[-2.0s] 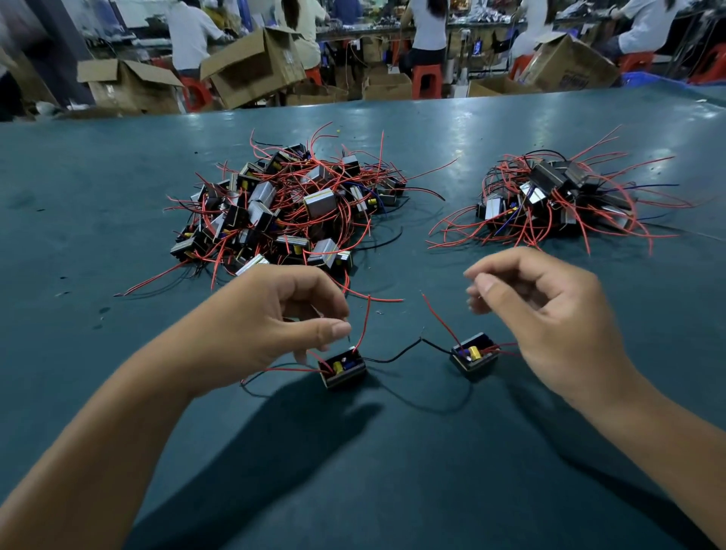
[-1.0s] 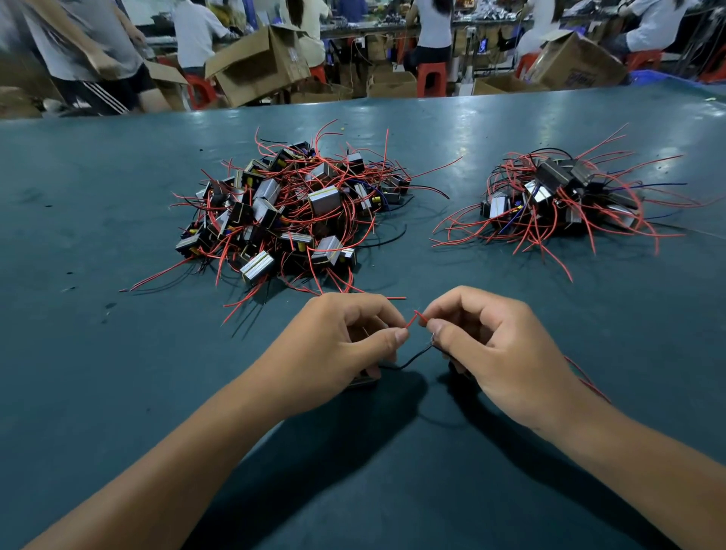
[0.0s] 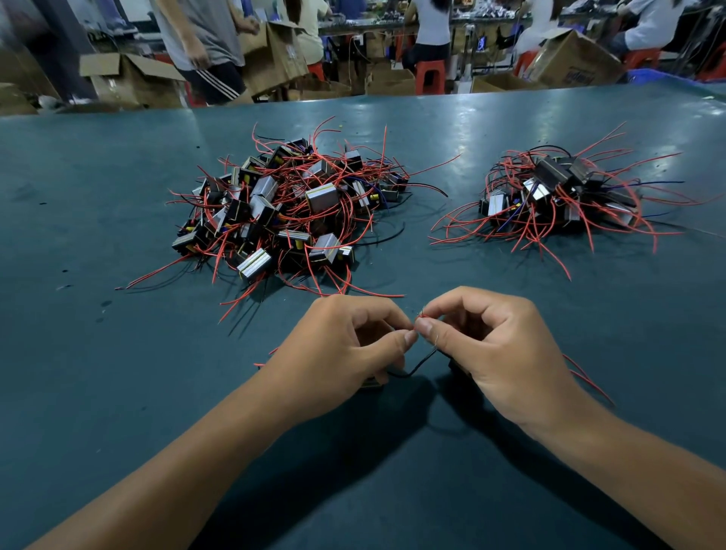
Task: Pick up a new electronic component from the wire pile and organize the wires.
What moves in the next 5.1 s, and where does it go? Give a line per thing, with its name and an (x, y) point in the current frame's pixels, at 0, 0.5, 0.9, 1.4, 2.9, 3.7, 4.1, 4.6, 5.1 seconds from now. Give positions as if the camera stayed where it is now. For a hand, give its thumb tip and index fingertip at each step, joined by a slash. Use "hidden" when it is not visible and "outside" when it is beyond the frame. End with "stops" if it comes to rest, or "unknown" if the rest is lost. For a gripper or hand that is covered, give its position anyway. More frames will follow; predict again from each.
small black and silver module with red and black wires: (370, 380) (374, 378) (373, 380) (372, 381) (359, 378) (355, 378) (353, 378) (357, 381) hidden
small black and silver module with red and black wires: (469, 348) (476, 334) (473, 339) (476, 341) (467, 349) stops
left hand: (408, 333)/(408, 348) (420, 316)/(410, 324) (414, 320)/(402, 340) (418, 325)/(405, 345) (390, 321)/(402, 335) (413, 335)/(399, 351) (397, 325)/(395, 340) (406, 340)/(407, 338) (415, 331)/(404, 342)
right hand: (416, 322)/(422, 329) (417, 329)/(419, 334) (417, 339)/(421, 346) (419, 341)/(425, 348) (409, 363)/(418, 370) (412, 353)/(419, 362) (413, 350)/(421, 359) (411, 361)/(417, 368) (414, 353)/(420, 359)

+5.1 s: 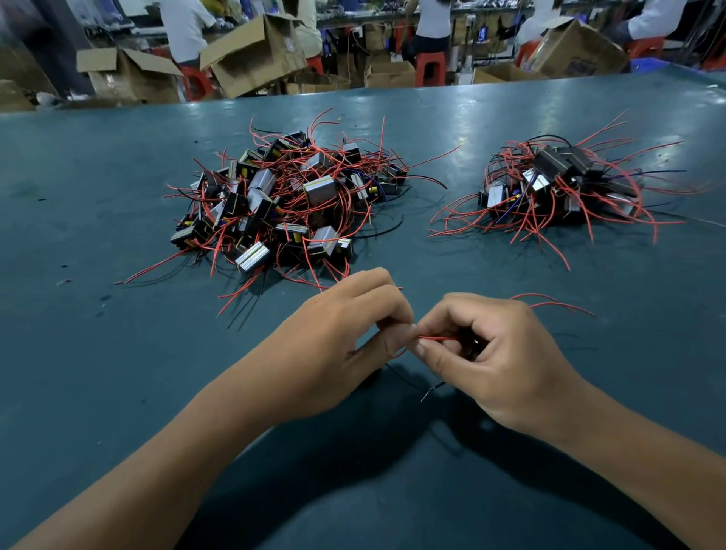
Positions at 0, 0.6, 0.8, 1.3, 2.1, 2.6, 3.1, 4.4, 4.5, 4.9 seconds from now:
small black and silver module with red and black wires: hidden hidden hidden (355, 324) (338, 369) (343, 354) (402, 329) (401, 355) (402, 356) (427, 366)
small black and silver module with red and black wires: (470, 341) (469, 337) (471, 336) (474, 335) (481, 333) (472, 340) (453, 327) (457, 343) (457, 346) (463, 342)
left hand: (414, 321)/(403, 333) (413, 318)/(399, 342) (414, 343)/(406, 346) (394, 327)/(388, 334) (399, 349)/(389, 330) (358, 371)/(341, 337) (409, 326)/(404, 325) (415, 347)/(402, 336) (413, 347)/(404, 335) (432, 360)/(425, 343)
right hand: (414, 343)/(419, 349) (413, 339)/(420, 346) (412, 331)/(422, 340) (422, 321)/(425, 329) (438, 343)/(433, 322) (460, 357)/(449, 327) (445, 321)/(437, 310) (434, 323)/(445, 318) (433, 319)/(443, 308) (432, 300)/(442, 308)

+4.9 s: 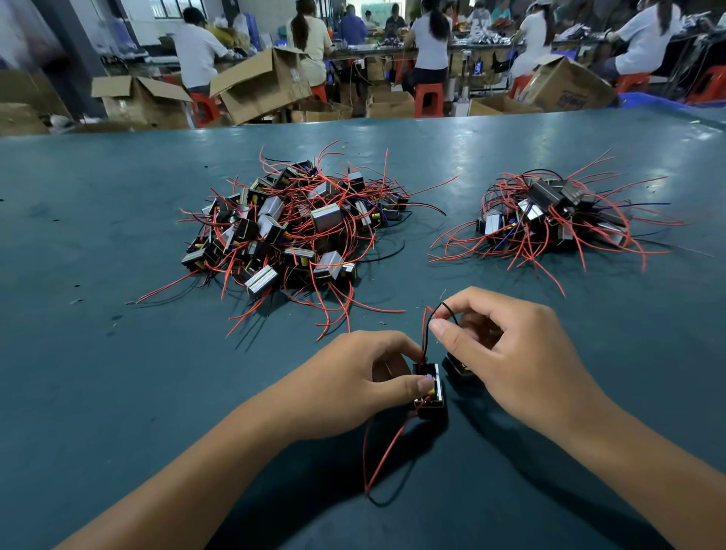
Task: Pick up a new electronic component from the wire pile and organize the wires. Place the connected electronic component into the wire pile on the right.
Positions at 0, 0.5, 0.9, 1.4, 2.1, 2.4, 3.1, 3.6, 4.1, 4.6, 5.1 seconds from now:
small black and silver module with red and black wires: (428, 387) (443, 382) (452, 377) (522, 242) (529, 169) stops
small black and silver module with red and black wires: (461, 364) (498, 314) (526, 276) (559, 232) (570, 188) (571, 190) (575, 194) stops
small black and silver module with red and black wires: hidden hidden hidden hidden hidden (326, 263) (326, 263) (336, 273) (408, 279) (444, 273) (424, 309)
left hand: (432, 381)/(425, 365) (438, 389)/(440, 350) (437, 390)/(448, 348) (419, 369)/(423, 352) (408, 364)/(410, 346) (407, 363)/(409, 345) (379, 332)/(381, 332) (377, 329)/(377, 333) (358, 301)/(362, 283) (369, 310)/(371, 285) (345, 283)/(341, 250)
right hand: (432, 325)/(441, 331) (440, 327)/(458, 344) (443, 328)/(458, 342) (548, 185)/(556, 203) (564, 158)/(566, 136) (609, 140)/(596, 127) (321, 237)/(315, 242) (324, 288)/(332, 255) (408, 272)/(416, 235) (460, 265)/(434, 269) (433, 297)/(415, 291)

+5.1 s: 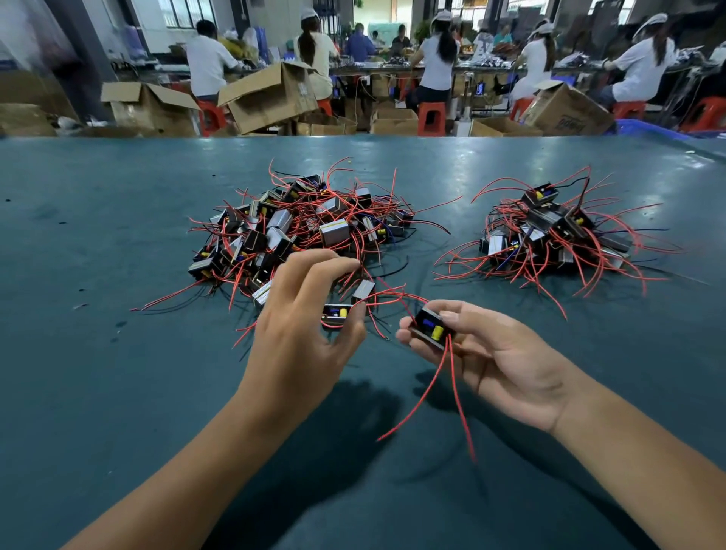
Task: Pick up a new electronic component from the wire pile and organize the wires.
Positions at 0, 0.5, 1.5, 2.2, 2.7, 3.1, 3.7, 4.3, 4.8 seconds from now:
small black and silver module with red and black wires: (432, 328) (404, 328) (394, 351) (383, 376) (368, 384) (369, 386) (378, 388) (376, 366) (364, 367)
left hand: (356, 299)/(353, 266) (410, 337)/(406, 346) (401, 351)/(396, 369) (391, 377)/(365, 396) (380, 389)/(375, 365) (390, 372)/(386, 370) (378, 365)/(380, 363) (389, 340)/(393, 343) (385, 342)/(387, 345)
right hand: (441, 316)/(422, 309) (418, 328)/(397, 319) (416, 341)/(409, 342) (423, 344)/(430, 346) (433, 349)/(425, 351) (437, 343)/(428, 350) (443, 350)/(432, 355) (450, 348)/(442, 350) (454, 347)/(433, 323)

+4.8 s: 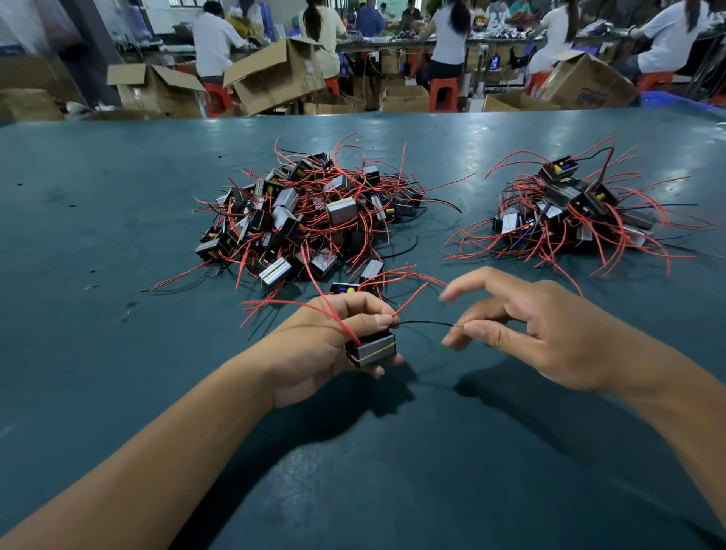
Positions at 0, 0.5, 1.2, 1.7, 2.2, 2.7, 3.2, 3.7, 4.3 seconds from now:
small black and silver module with red and black wires: (371, 348) (363, 349) (367, 370) (356, 382) (349, 381) (345, 375) stops
small black and silver module with red and black wires: (286, 200) (286, 200) (286, 200) (286, 200) (286, 200) (286, 200) (286, 200) (288, 198) (354, 182)
left hand: (393, 323)/(395, 326) (391, 322)/(391, 325) (395, 347)/(395, 354) (384, 368)/(384, 372) (377, 366)/(377, 367) (365, 356)/(373, 353) (266, 233)/(271, 231) (278, 228)/(288, 204) (365, 192)/(356, 177)
right hand: (464, 328)/(443, 303) (457, 337)/(461, 340) (458, 325)/(447, 314) (445, 354)/(455, 356) (445, 360)/(452, 361) (436, 359)/(448, 361) (435, 353)/(446, 351) (432, 355)/(441, 355) (440, 320)/(445, 325)

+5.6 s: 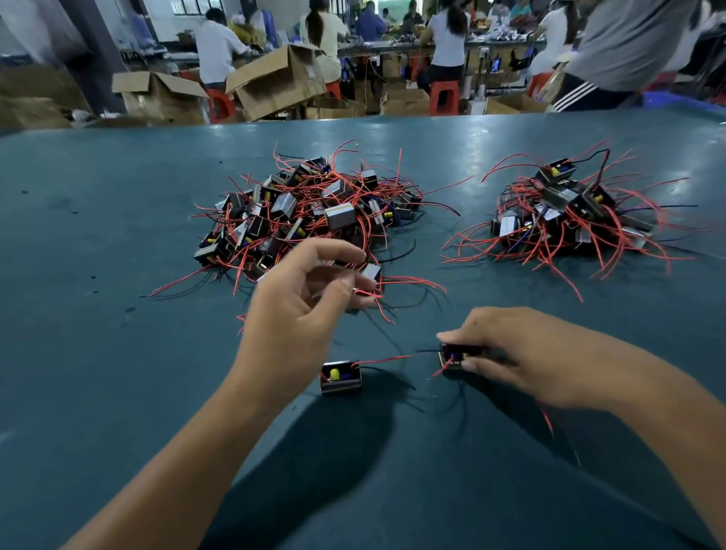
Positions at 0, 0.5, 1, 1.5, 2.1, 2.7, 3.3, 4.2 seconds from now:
small black and silver module with red and black wires: (461, 356) (461, 354) (461, 354) (450, 355) (444, 357) (447, 349) stops
left hand: (344, 276)/(362, 261) (382, 328)/(398, 320) (405, 335)/(411, 338) (412, 334)/(417, 338) (440, 381)/(430, 282) (416, 327)/(409, 270) (406, 317)/(399, 282) (405, 314)/(399, 285)
right hand: (458, 360)/(430, 335) (497, 286)/(466, 268) (464, 365)/(440, 316) (454, 334)/(430, 320) (442, 347)/(448, 352) (428, 330)/(421, 315) (418, 351)/(409, 307) (425, 323)/(423, 324)

